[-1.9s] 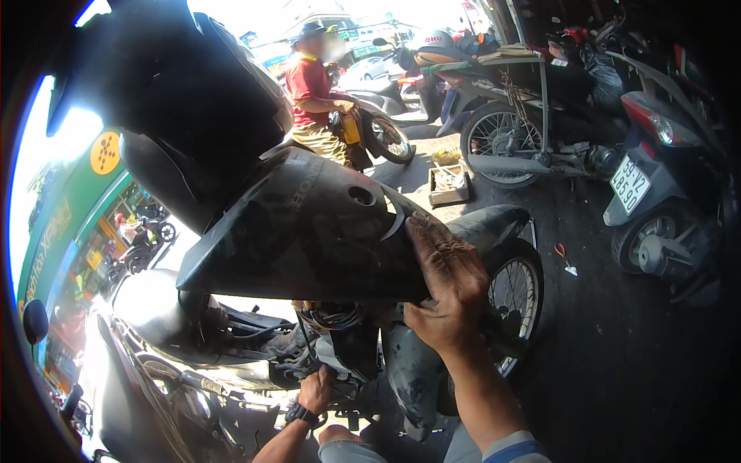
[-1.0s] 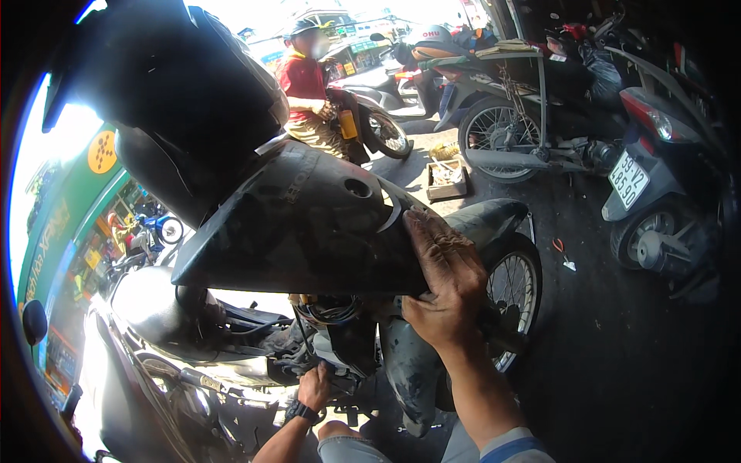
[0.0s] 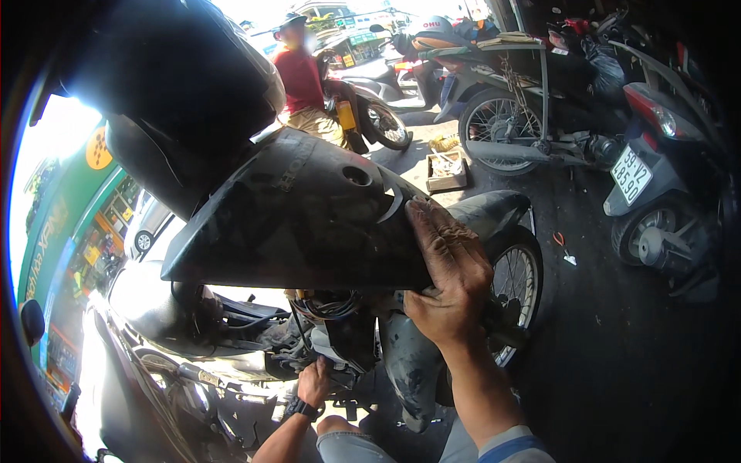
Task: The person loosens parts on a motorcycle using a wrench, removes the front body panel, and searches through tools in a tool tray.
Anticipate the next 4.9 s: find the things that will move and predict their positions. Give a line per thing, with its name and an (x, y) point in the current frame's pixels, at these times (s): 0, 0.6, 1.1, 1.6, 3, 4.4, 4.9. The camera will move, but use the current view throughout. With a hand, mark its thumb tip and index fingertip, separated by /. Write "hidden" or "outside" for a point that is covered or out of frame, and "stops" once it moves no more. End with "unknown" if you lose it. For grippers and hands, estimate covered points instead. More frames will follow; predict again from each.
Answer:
silver metal wrench: hidden (274, 371) hidden hidden (262, 376) (219, 398) (221, 399)
left hand: (324, 360)/(324, 370) (277, 375)/(277, 379) (245, 381)/(249, 386) (229, 385)/(232, 385) (237, 341)/(243, 343) (181, 353)/(191, 358) (187, 353)/(194, 354)
right hand: (415, 275)/(416, 204) (278, 338)/(277, 319) (251, 394)/(254, 392) (244, 387)/(241, 388) (263, 369)/(260, 375) (213, 396)/(218, 394) (215, 398)/(221, 395)

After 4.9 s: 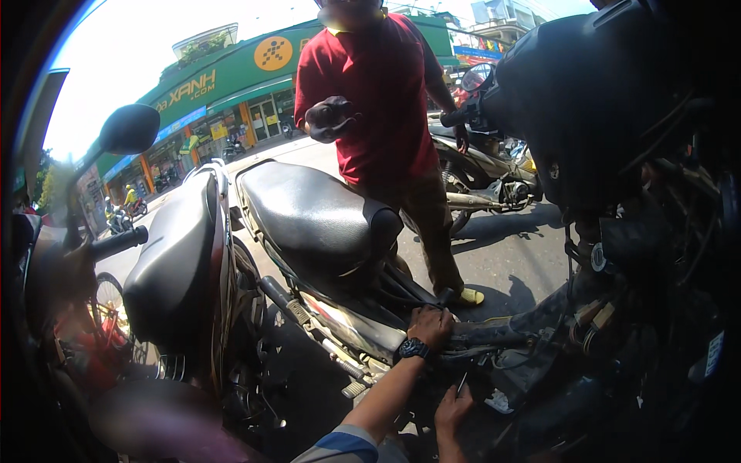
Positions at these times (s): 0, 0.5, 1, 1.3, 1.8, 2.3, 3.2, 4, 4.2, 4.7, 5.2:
silver metal wrench: (460, 388) (459, 387) (459, 384) (464, 382) (465, 384) (456, 392) (475, 363) (477, 362) (477, 364) (470, 364) (461, 366)
left hand: (447, 315)/(445, 319) (447, 314)/(446, 317) (449, 310)/(444, 320) (453, 308)/(449, 319) (454, 313)/(449, 320) (445, 317)/(442, 324) (463, 309)/(460, 317) (465, 312)/(462, 319) (466, 313)/(462, 319) (459, 315)/(456, 321) (453, 314)/(450, 320)
right hand: (454, 385)/(456, 382) (454, 384)/(452, 384) (455, 382)/(455, 382) (459, 382)/(459, 381) (460, 383)/(459, 384) (450, 391)/(450, 390) (469, 366)/(467, 370) (472, 365)/(471, 369) (471, 368)/(471, 368) (468, 366)/(462, 372) (465, 357)/(456, 359)

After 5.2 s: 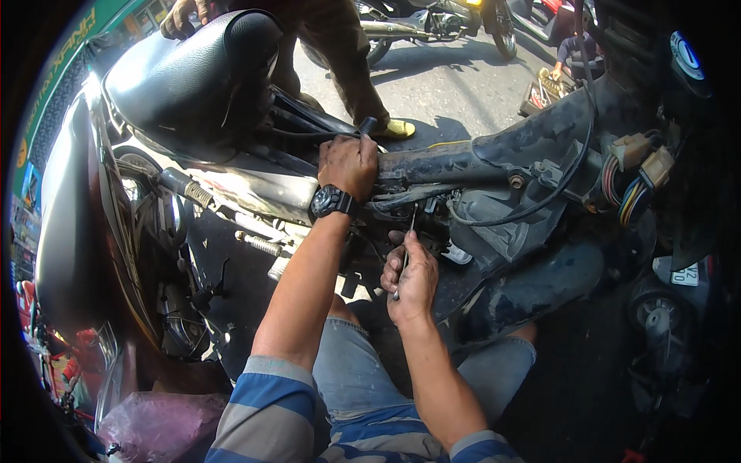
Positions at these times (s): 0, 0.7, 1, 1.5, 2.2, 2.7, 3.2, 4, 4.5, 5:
silver metal wrench: (406, 251) (419, 232) (425, 232) (442, 230) (449, 230) (450, 231) (445, 229) (448, 226) (444, 223) (442, 224)
left hand: (368, 140)/(366, 153) (385, 134)/(381, 147) (393, 136)/(388, 147) (405, 138)/(399, 150) (408, 137)/(400, 151) (404, 139)/(401, 147) (399, 136)/(395, 146) stops
right hand: (412, 232)/(394, 237) (433, 216)/(418, 212) (444, 220)/(431, 215) (451, 219)/(444, 210) (441, 212)/(456, 232) (432, 224)/(455, 240) (425, 228)/(449, 244) (422, 234)/(447, 248) (418, 234)/(443, 246) (417, 235)/(441, 247)

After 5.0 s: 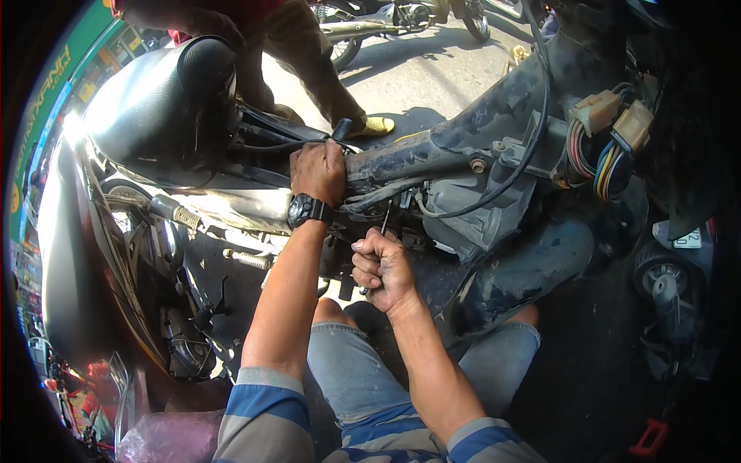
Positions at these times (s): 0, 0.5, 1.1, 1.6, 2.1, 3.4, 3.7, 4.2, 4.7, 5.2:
silver metal wrench: (383, 229) (387, 231) (396, 237) (389, 244) (382, 252) hidden hidden hidden hidden hidden
left hand: (332, 142)/(334, 155) (335, 143)/(338, 156) (340, 142)/(341, 157) (332, 143)/(334, 157) (316, 137)/(320, 153) (153, 236)/(172, 238) (143, 237)/(162, 239) (144, 223)/(170, 228) (168, 208)/(204, 212) (184, 210)/(199, 199)

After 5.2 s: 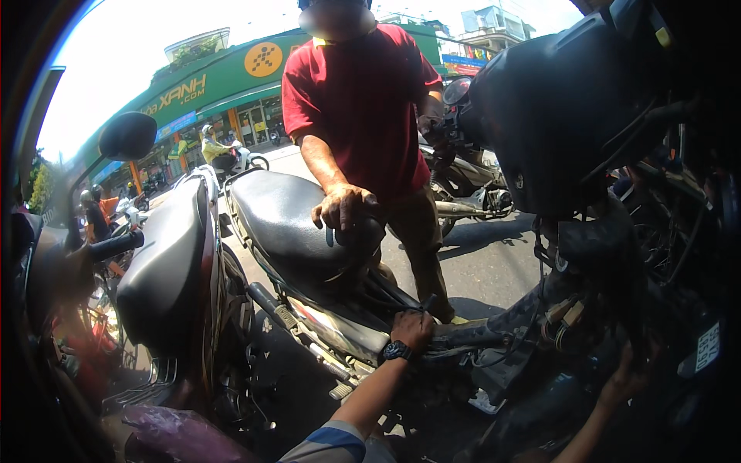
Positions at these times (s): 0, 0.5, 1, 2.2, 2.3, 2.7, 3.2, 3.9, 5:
silver metal wrench: hidden hidden hidden hidden hidden hidden hidden (483, 381) (414, 366)
left hand: (427, 320)/(427, 319) (433, 322)/(431, 325) (521, 348)/(512, 351) (493, 335)/(492, 336) (489, 333)/(488, 334) (484, 336)/(482, 333) (479, 337)/(481, 336) (418, 322)/(417, 324) (413, 318)/(411, 321)
right hand: (633, 345)/(645, 330) (639, 351)/(652, 335) (689, 365)/(699, 355) unknown

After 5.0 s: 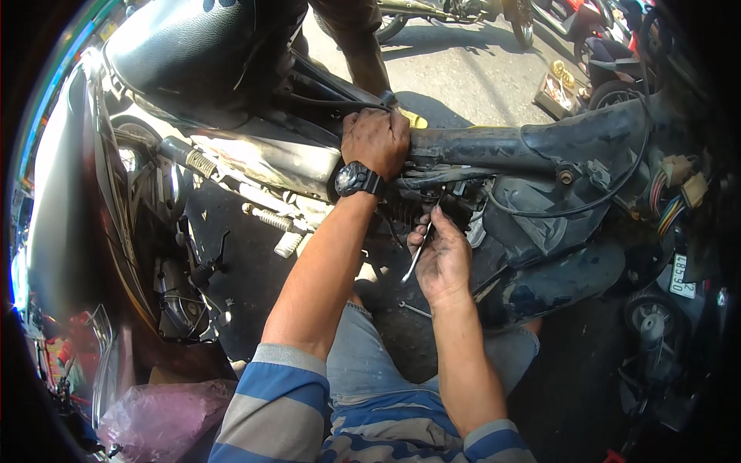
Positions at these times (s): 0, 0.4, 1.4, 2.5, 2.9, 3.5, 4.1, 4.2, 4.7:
silver metal wrench: (421, 245) (445, 237) (459, 227) (459, 224) (514, 271) hidden hidden hidden hidden
left hand: (401, 119)/(396, 125) (422, 111)/(417, 121) (431, 115)/(424, 124) (429, 109)/(421, 119) (439, 65)/(433, 79) unknown
right hand: (441, 208)/(436, 210) (469, 194)/(461, 198) (472, 202)/(463, 208) (470, 202)/(459, 210) (527, 245)/(512, 266) unknown

